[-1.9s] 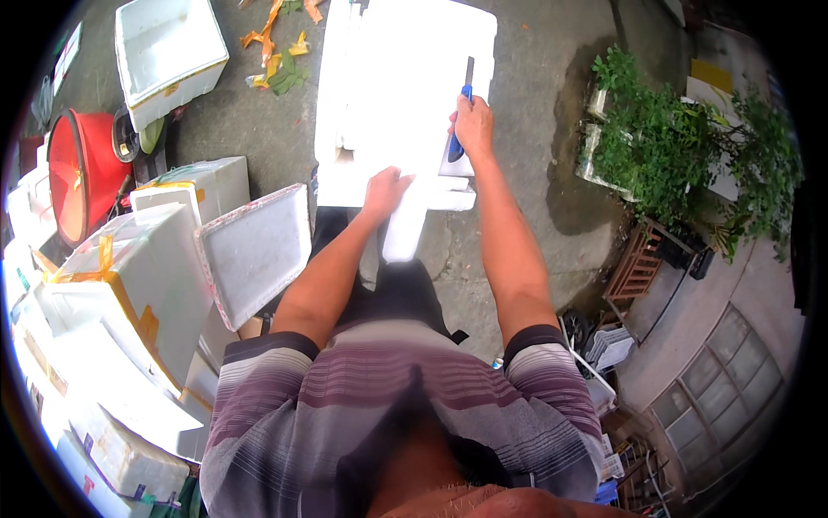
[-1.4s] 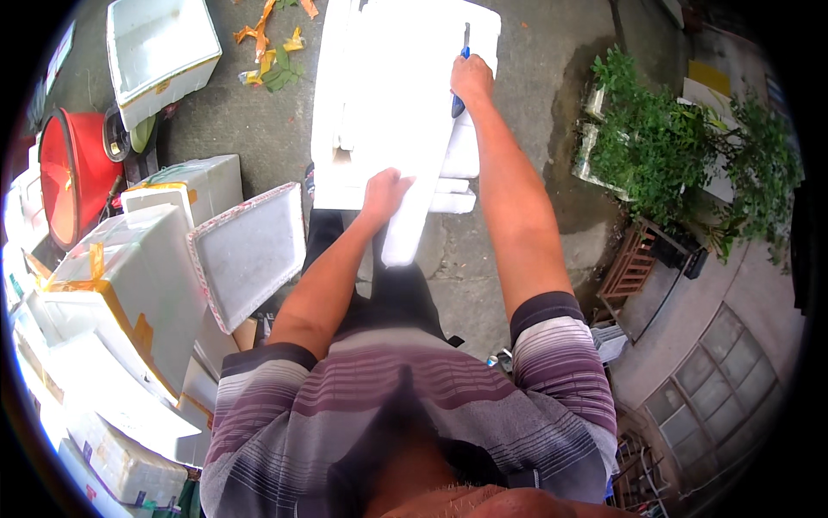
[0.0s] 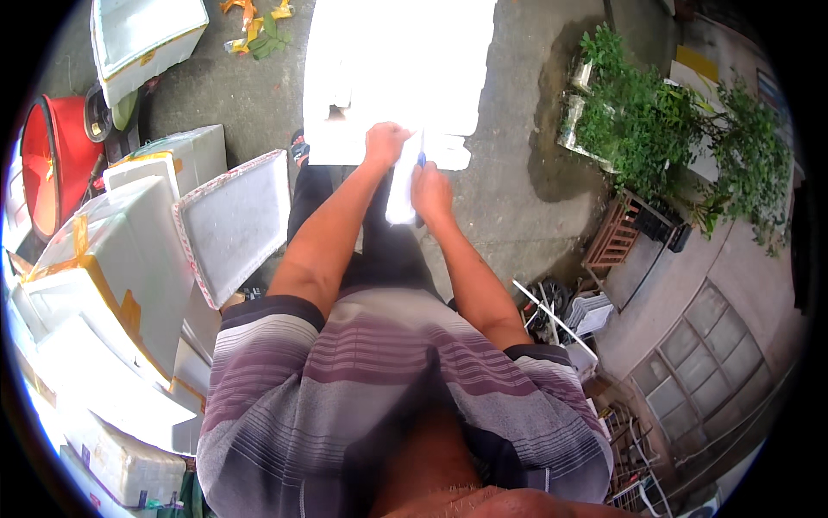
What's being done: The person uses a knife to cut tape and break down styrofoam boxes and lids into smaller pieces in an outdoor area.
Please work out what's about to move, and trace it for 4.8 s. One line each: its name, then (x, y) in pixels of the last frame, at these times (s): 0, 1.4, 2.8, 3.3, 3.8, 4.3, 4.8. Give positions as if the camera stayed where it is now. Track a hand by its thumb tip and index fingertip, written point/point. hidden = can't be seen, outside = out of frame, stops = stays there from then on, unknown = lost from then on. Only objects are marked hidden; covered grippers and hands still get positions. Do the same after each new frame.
blue-handled knife: (420, 168) (444, 107) (444, 104) (437, 100) stops
long white styrofoam strip: (419, 119) (410, 95) (415, 97) (401, 123) (526, 155) (434, 218) (478, 207)
thin white styrofoam strip: hidden hidden hidden (374, 105) (404, 74) (402, 81) (402, 81)
left hand: (415, 130)/(402, 139) (399, 110)/(392, 109) (392, 71)/(384, 70) outside/(375, 15) outside (322, 88)/(302, 87) (326, 94)/(311, 93)
right hand: (417, 167)/(425, 176) (436, 111)/(449, 104) (421, 129)/(426, 124) (410, 160)/(402, 158) (519, 184)/(511, 182) (447, 235)/(446, 205) (436, 172)/(428, 167)

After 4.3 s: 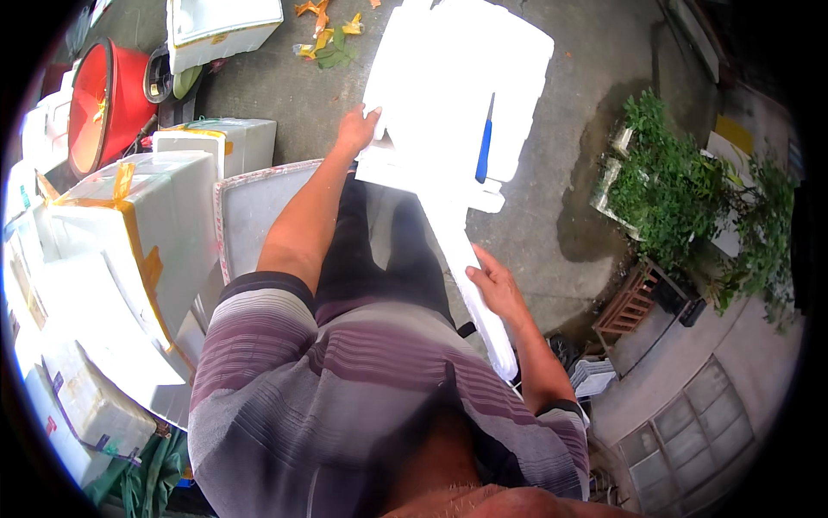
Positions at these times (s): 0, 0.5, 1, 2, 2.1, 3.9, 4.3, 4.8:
long white styrofoam strip: (459, 253) (501, 249) (427, 171) (409, 154) (410, 157) (417, 148) (420, 150) (421, 153)
left hand: (379, 110)/(361, 105) (381, 117)/(368, 113) (389, 124)/(378, 119) (401, 131)/(388, 125) (400, 131)/(388, 125) (402, 144)/(403, 140) (408, 153)/(400, 144) (439, 166)/(407, 152)
right hand: (469, 270)/(473, 243) (470, 209)/(463, 204) (409, 159)/(407, 161) (417, 149)/(420, 157) (417, 150)/(421, 158) (424, 149)/(432, 144) (421, 150)/(434, 148) (430, 158)/(436, 154)

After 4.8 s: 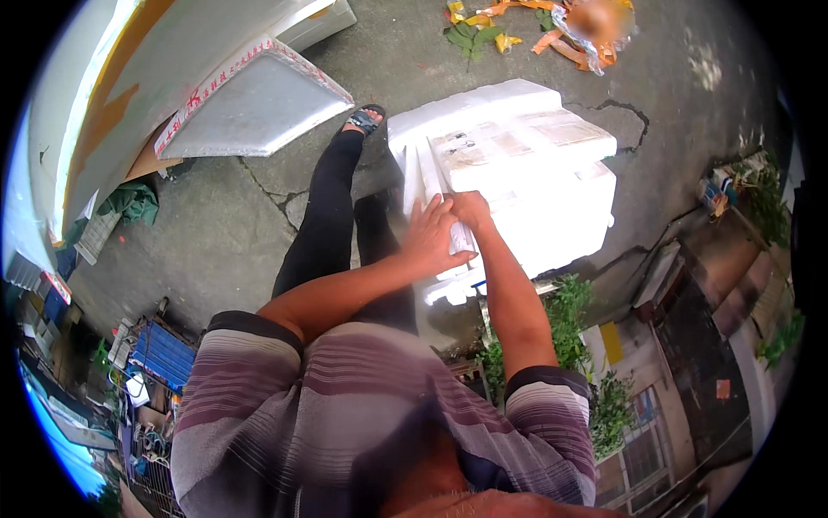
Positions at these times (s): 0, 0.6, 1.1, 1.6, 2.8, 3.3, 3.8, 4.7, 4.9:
long white styrofoam strip: (452, 210) (431, 195) (431, 188) hidden hidden hidden hidden hidden hidden
flat white styrofoam panel: (530, 142) (530, 142) (530, 142) (537, 153) (531, 144) (535, 133) (537, 135) (551, 152) (563, 163)
left hand: (469, 253)/(455, 212) (447, 242)/(441, 220) (445, 240)/(445, 214) (476, 183)/(486, 147) (457, 169)/(464, 136) (460, 161)/(468, 128) (458, 161)/(465, 126) (484, 165)/(475, 128) (504, 214)/(497, 197)
right hand: (445, 209)/(448, 207) (435, 185)/(444, 187) (436, 184)/(441, 186) (516, 173)/(537, 170) (512, 148)/(525, 145) (508, 144)/(529, 144) (521, 160)/(535, 162) (506, 220)/(519, 229) (520, 223)/(527, 229)

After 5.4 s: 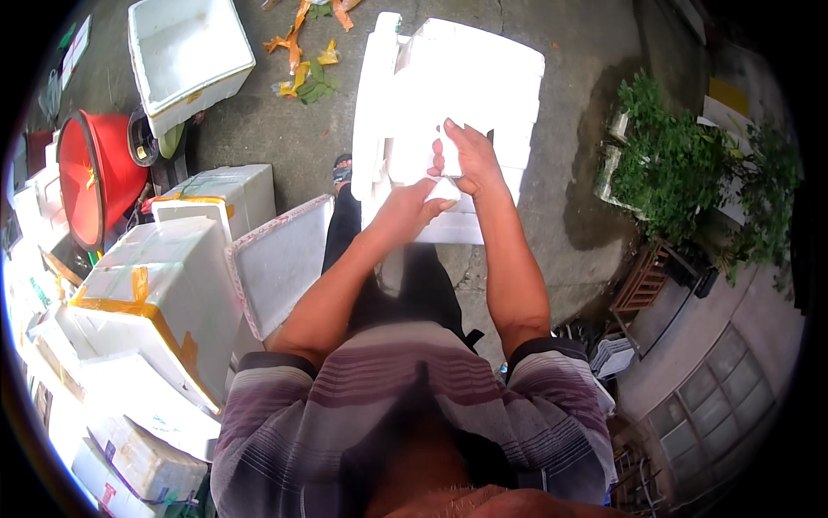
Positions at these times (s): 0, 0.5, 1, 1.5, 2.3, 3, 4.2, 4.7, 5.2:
blue-handled knife: (487, 177) (487, 177) (487, 177) (487, 177) (487, 177) (487, 177) (497, 174) (489, 161) (542, 179)
thin white styrofoam strip: (446, 161) (373, 152) (386, 137) (391, 139) (394, 145) (382, 131) hidden hidden hidden
left hand: (442, 196)/(435, 196) (366, 163)/(371, 161) (379, 101)/(380, 98) (404, 210)/(380, 203) (388, 204)/(389, 199) (391, 169)/(383, 160) (399, 147)/(366, 127) (393, 147)/(362, 129) (403, 146)/(375, 123)
right hand: (448, 122)/(439, 132) (393, 135)/(414, 130) (397, 162)/(408, 158) (393, 136)/(412, 138) (402, 216)/(401, 195) (422, 205)/(427, 190) (491, 192)/(511, 186) (481, 171)/(487, 171) (536, 175)/(535, 176)

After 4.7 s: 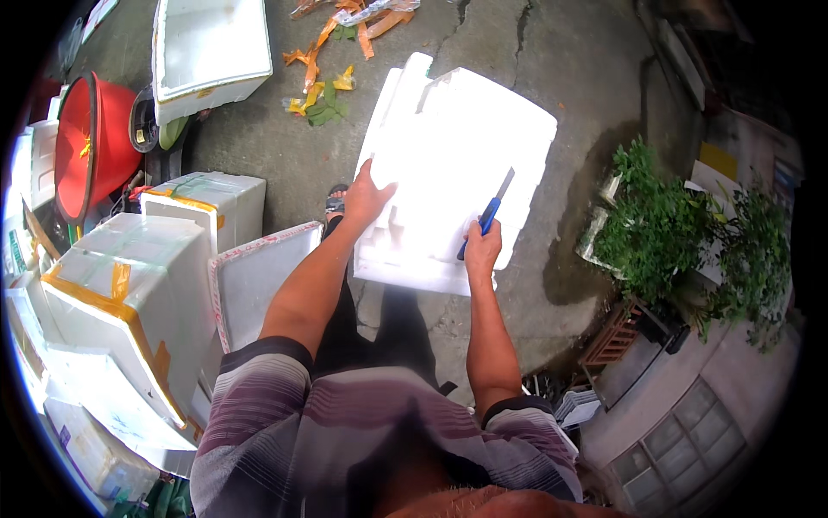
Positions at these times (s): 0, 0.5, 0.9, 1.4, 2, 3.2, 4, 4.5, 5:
blue-handled knife: (488, 215) (533, 236) (566, 239) (556, 190) (368, 99) hidden (164, 47) (429, 158) (476, 204)
U-shaped styrofoam box section: hidden hidden hidden hidden (41, 364) (45, 361) (67, 180) (319, 62) (693, 170)
left hand: (394, 187)/(366, 163) (405, 188)/(380, 160) (476, 147)/(450, 113) (324, 219)/(316, 213) (136, 284)/(140, 264) (167, 362)/(166, 359) (116, 320)/(114, 303) (188, 118)/(134, 108) (606, 49)/outside
right hand: (476, 223)/(482, 223) (527, 231)/(525, 231) (560, 228)/(558, 231) (543, 185)/(545, 188) (373, 106)/(381, 113) (24, 242)/(27, 231) (177, 66)/(195, 54) (404, 169)/(412, 165) (457, 208)/(458, 204)

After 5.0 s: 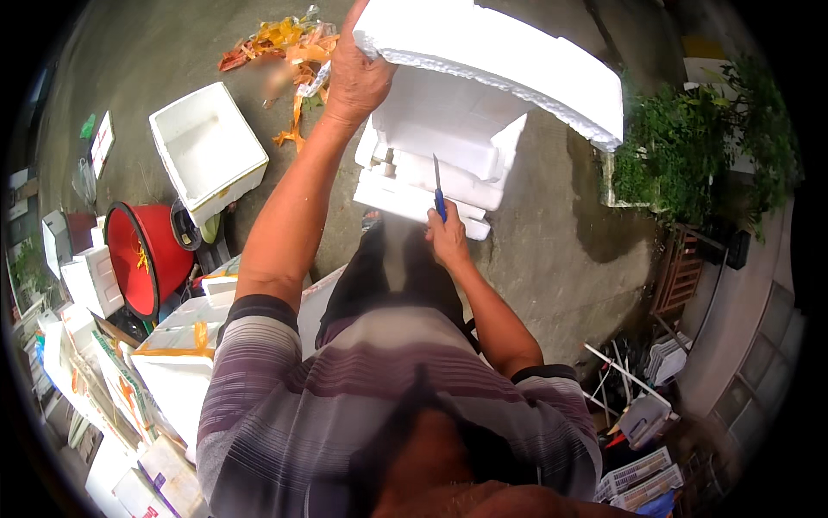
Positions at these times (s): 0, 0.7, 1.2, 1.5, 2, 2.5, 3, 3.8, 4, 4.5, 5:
blue-handled knife: (440, 202) (419, 167) (417, 205) (451, 165) (462, 150) (461, 149) (500, 176) (555, 218) (514, 185) (492, 175) (475, 178)
U-shaped styrofoam box section: (459, 97) (494, 109) (491, 110) (495, 108) (488, 104) (496, 106) (494, 117) (508, 115) (462, 95) (389, 115) (239, 177)
left hand: (416, 41)/outside (445, 66)/(443, 33) (445, 72)/(447, 42) (443, 67)/(445, 36) (438, 72)/(438, 41) (452, 75)/(450, 40) (450, 86)/(445, 48) (453, 76)/(437, 32) (383, 64)/(360, 34) (279, 130)/(267, 109) (189, 230)/(189, 224)
right hand: (432, 211)/(437, 207) (413, 168)/(421, 171) (416, 207)/(423, 209) (450, 173)/(456, 172) (463, 153)/(462, 152) (459, 152)/(460, 147) (478, 157)/(477, 155) (542, 213)/(544, 215) (503, 172)/(500, 180) (473, 172)/(476, 184) (466, 178)/(467, 185)

